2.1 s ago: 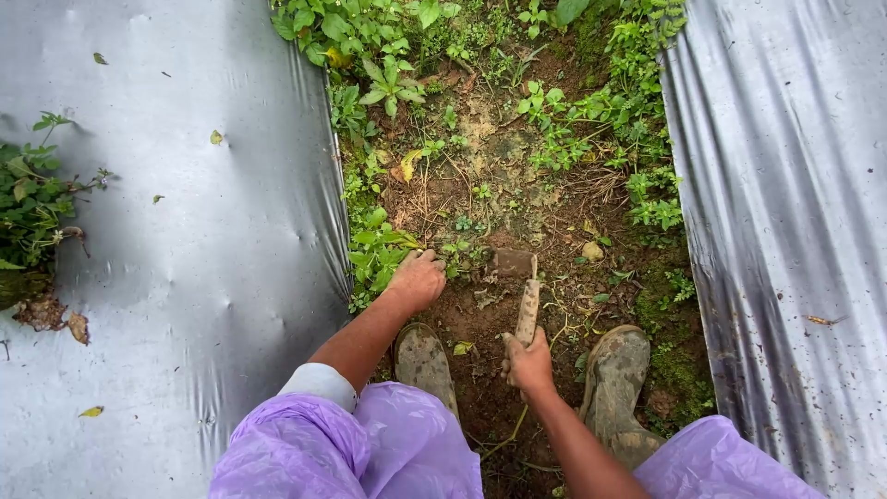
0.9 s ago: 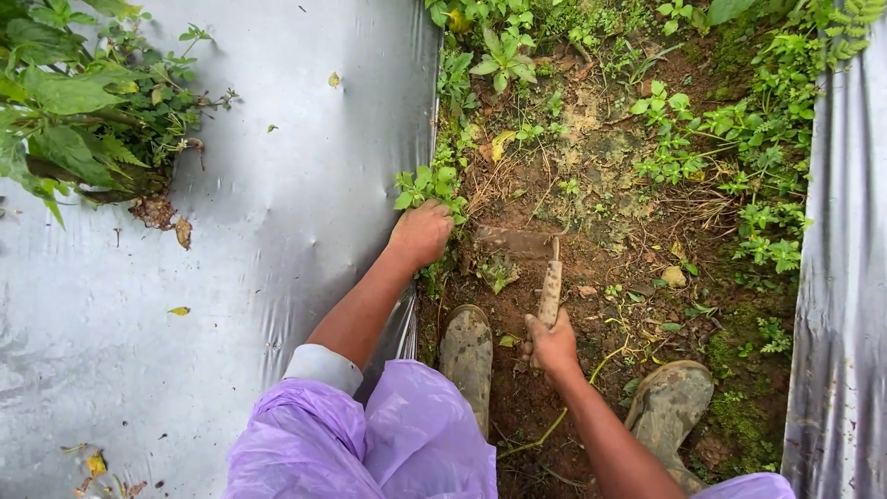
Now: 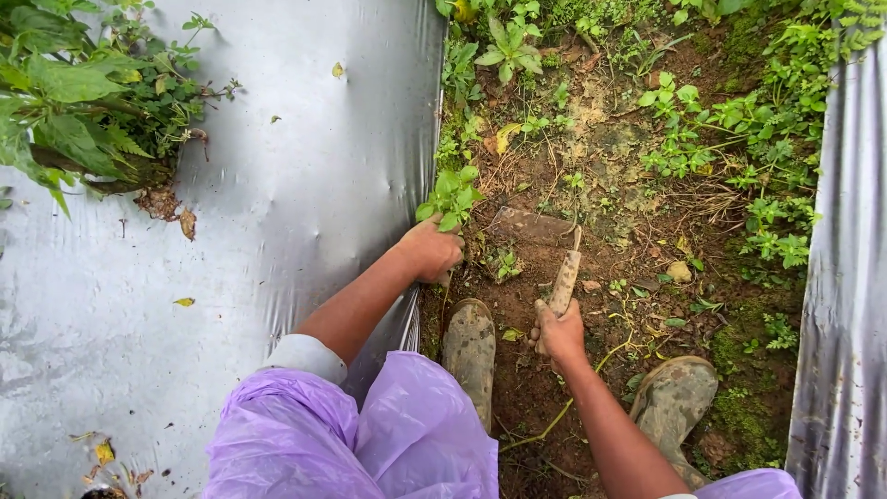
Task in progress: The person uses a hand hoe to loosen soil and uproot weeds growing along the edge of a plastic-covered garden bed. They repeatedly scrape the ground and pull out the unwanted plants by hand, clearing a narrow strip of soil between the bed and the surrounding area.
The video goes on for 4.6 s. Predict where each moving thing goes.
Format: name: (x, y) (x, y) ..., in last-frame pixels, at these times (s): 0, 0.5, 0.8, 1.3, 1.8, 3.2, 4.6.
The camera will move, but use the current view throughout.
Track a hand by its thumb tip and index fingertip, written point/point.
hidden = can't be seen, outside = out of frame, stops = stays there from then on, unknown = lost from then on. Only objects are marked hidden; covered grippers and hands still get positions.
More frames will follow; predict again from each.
bunch of broad-leaved weeds: (450, 198) (447, 182) (449, 191) (463, 197) (461, 155) (466, 166) (468, 214)
left hand: (450, 271)/(446, 264) (442, 249)/(441, 240) (448, 233)/(445, 233) (442, 241)/(449, 229) (442, 184)/(440, 184) (456, 189)/(460, 185) (496, 277)/(502, 272)

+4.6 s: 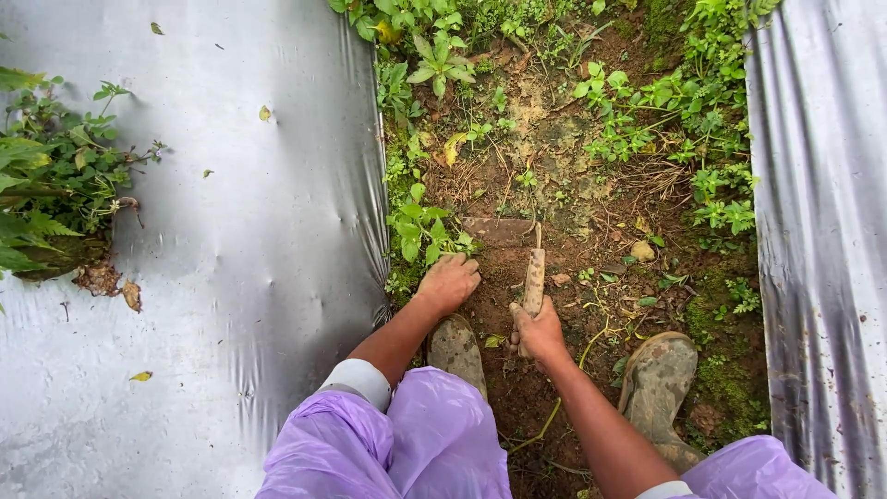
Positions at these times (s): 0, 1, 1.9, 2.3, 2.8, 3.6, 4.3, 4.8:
hand hoe with wooden handle: (536, 258) (575, 238) (504, 212) (498, 222) (494, 253) (506, 246) (500, 246) (504, 236)
bunch of broad-leaved weeds: (423, 231) (447, 243) (447, 243) (447, 243) (447, 243) (447, 243) (447, 243) (466, 278)
small-leaved weed tuft: (398, 194) (391, 209) (386, 220) (387, 223) (389, 224) (390, 227) (392, 231) (413, 267)
left hand: (466, 287)/(471, 281) (426, 242)/(426, 242) (421, 247)/(422, 246) (419, 251)/(421, 251) (411, 254)/(418, 256) (416, 255)/(420, 256) (418, 256)/(423, 263) (460, 288)/(463, 298)
right hand: (515, 306)/(525, 309) (541, 283)/(553, 282) (496, 265)/(506, 263) (481, 273)/(491, 270) (473, 301)/(481, 294) (475, 295)/(486, 288) (473, 299)/(483, 293) (488, 295)/(498, 288)

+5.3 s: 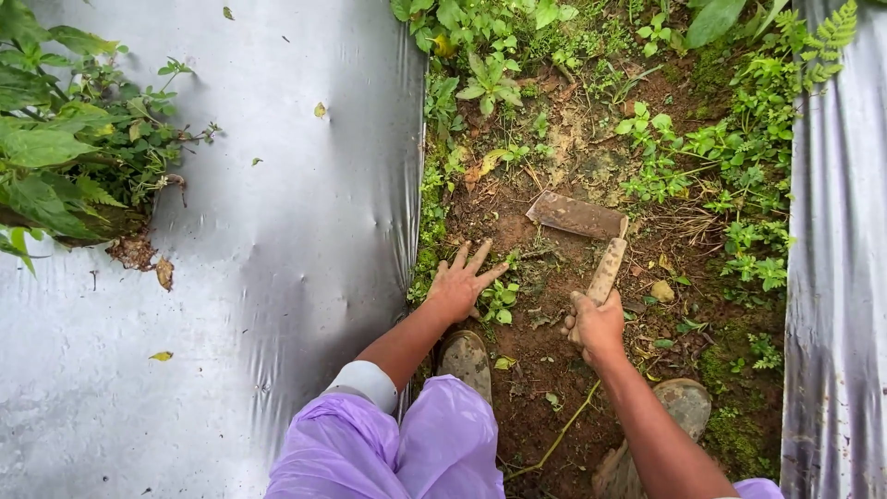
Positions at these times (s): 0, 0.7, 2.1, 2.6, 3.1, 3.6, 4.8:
hand hoe with wooden handle: (614, 249) (660, 291) (637, 328) (624, 316) stops
bunch of broad-leaved weeds: (496, 298) hidden (550, 270) (550, 280) (549, 279) (533, 281) (562, 256)
thin green weed sprig: (757, 269) (757, 269) (757, 269) (757, 269) (757, 269) (723, 260) (736, 245)
left hand: (475, 313)/(505, 264) (527, 305)/(558, 245) (535, 277)/(553, 250) (532, 288)/(552, 261) (531, 287)/(550, 260) (520, 287)/(537, 258) (548, 267)/(563, 238)
right hand: (578, 295)/(590, 293) (614, 323)/(621, 324) (592, 364)/(601, 360) (765, 352)/(760, 349) (756, 302)/(772, 312) (745, 271)/(752, 275) (761, 236)/(741, 236)

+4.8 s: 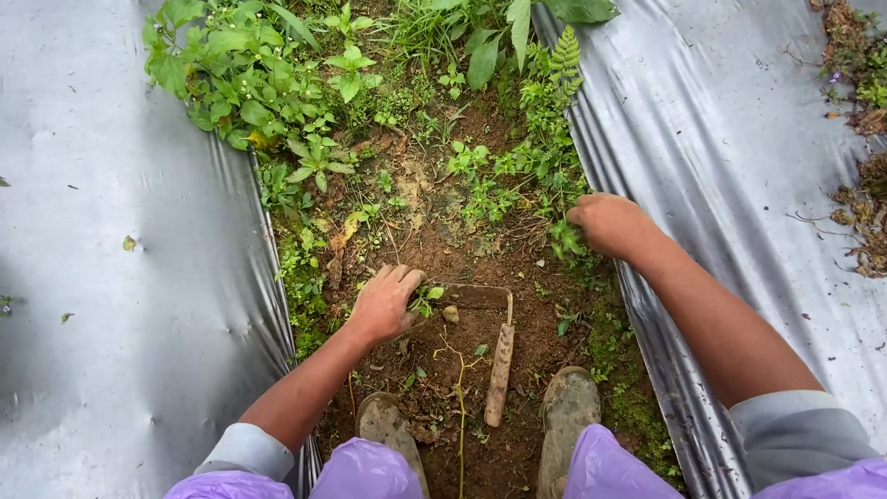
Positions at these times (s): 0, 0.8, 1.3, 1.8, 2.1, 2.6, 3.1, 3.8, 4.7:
bunch of broad-leaved weeds: (425, 298) (422, 315) (421, 313) (417, 316) (421, 316) (418, 320) (413, 318) (418, 317) (474, 447)
thin green weed sprig: (567, 240) (549, 260) (546, 219) (552, 226) (581, 241) stops
left hand: (415, 312)/(422, 280) (410, 323)/(415, 289) (410, 320)/(414, 286) (405, 322)/(412, 288) (409, 329)/(415, 295) (410, 334)/(415, 300) (412, 333)/(418, 300) (414, 334)/(420, 302) (449, 436)/(461, 398)
right hand: (587, 225)/(574, 228) (569, 259)/(575, 255) (564, 242)/(572, 238) (578, 255)/(581, 261) (586, 286)/(588, 285) (567, 313)/(575, 312) (602, 308)/(602, 310) (592, 338)/(595, 338) (498, 408)/(494, 366)

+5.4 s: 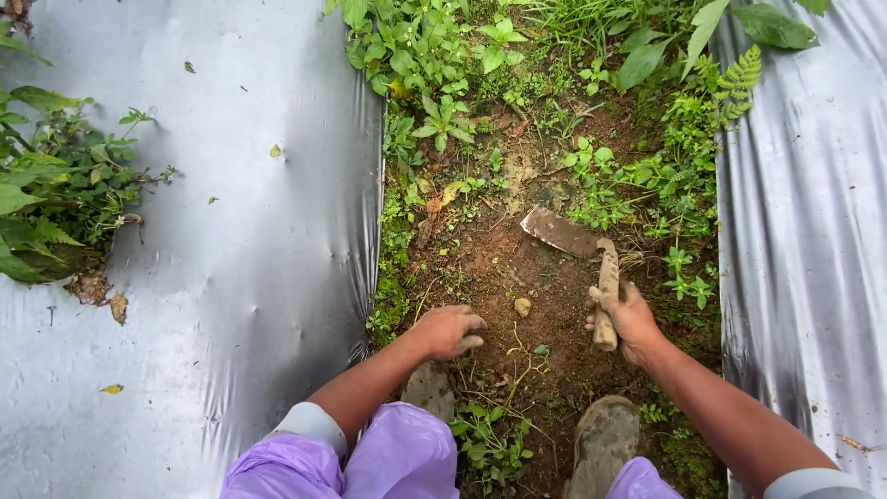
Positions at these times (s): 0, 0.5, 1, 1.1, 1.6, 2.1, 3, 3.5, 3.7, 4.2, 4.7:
hand hoe with wooden handle: (608, 259) (610, 171) (580, 159) (535, 179) (500, 179) (503, 178) (545, 187) (581, 199) stops
yellow leaf: (452, 191) (452, 191) (452, 191) (452, 191) (452, 191) (452, 191) (452, 191) (452, 191) (452, 191) (452, 191) (509, 311)
left hand: (485, 340)/(481, 331) (453, 287)/(451, 276) (437, 259)/(433, 250) (434, 257)/(432, 246) (399, 223)/(411, 205) (404, 225)/(402, 230) (409, 218)/(410, 209) (395, 212)/(393, 213) (411, 233)/(408, 227) (448, 286)/(443, 284) (489, 342)/(499, 326)
right hand: (600, 298)/(612, 286) (578, 203)/(585, 204) (546, 191)/(557, 191) (515, 221)/(524, 215) (487, 223)/(495, 214) (480, 219)/(491, 212) (525, 229)/(534, 220) (570, 242)/(576, 238) stops

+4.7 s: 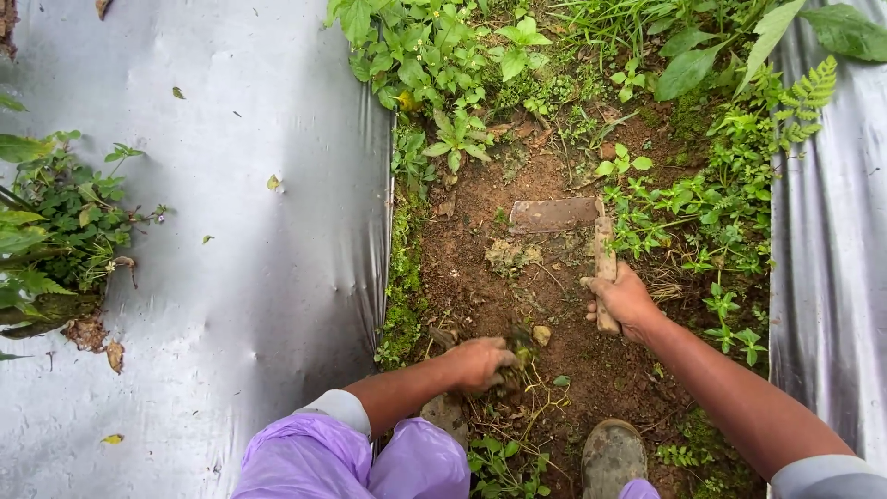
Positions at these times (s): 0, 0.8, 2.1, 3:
hand hoe with wooden handle: (604, 227) (601, 228) (591, 276) (627, 295)
yellow leaf: (521, 356) (563, 410) stops
pale mossy soil clump: (513, 255) (527, 278) (549, 415) (562, 406)
left hand: (500, 383)/(511, 364) (505, 288)/(505, 283) (522, 488)/(546, 464) (572, 442)/(586, 368)
right hand: (592, 281)/(600, 277) (585, 283)/(593, 277) (592, 336)/(598, 311) (618, 351)/(623, 342)

